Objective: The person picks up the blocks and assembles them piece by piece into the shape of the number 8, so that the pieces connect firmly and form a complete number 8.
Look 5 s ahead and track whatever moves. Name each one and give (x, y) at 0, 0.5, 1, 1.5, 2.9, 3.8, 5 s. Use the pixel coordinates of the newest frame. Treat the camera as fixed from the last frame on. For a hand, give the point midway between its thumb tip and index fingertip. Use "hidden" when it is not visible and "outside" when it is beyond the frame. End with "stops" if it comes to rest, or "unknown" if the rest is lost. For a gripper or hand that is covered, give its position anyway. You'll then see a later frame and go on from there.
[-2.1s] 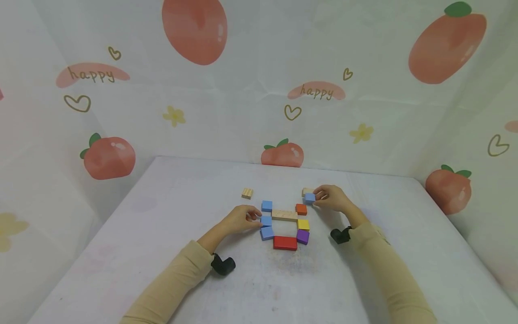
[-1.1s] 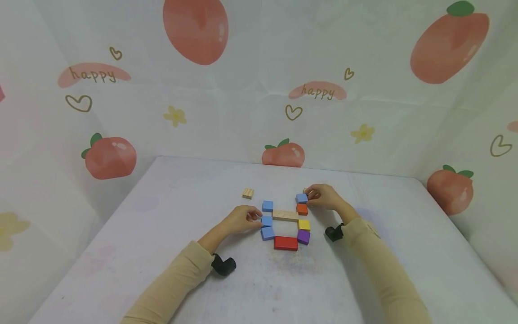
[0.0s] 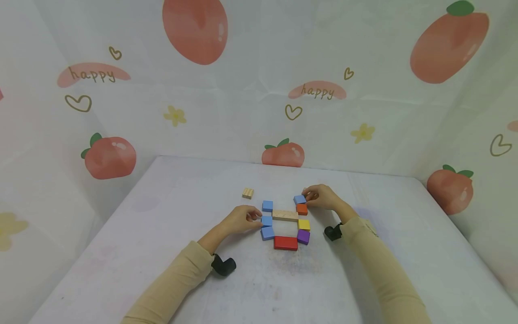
small square wooden block: (248, 193) (248, 193) (248, 193) (248, 193) (248, 193) (248, 192) (259, 192)
left hand: (260, 223) (260, 223) (259, 223) (260, 223) (245, 194) (245, 195) (256, 193)

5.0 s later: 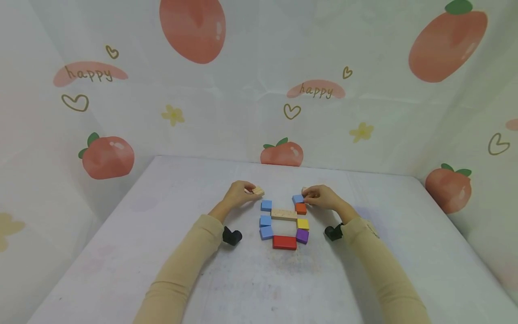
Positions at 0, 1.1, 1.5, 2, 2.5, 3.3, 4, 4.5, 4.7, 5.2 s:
small square wooden block: (258, 192) (264, 194) (266, 195) stops

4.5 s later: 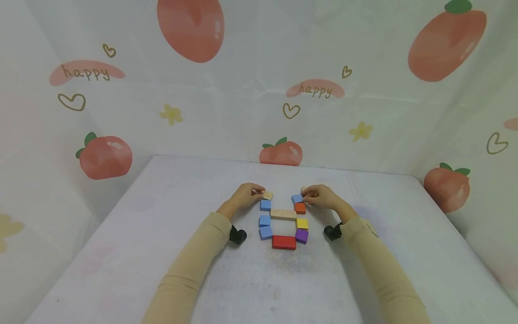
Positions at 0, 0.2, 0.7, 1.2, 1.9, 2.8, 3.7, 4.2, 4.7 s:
right hand: (301, 199) (301, 199) (303, 196) (311, 191) (313, 193) (314, 194) (313, 191) (311, 189) (307, 188)

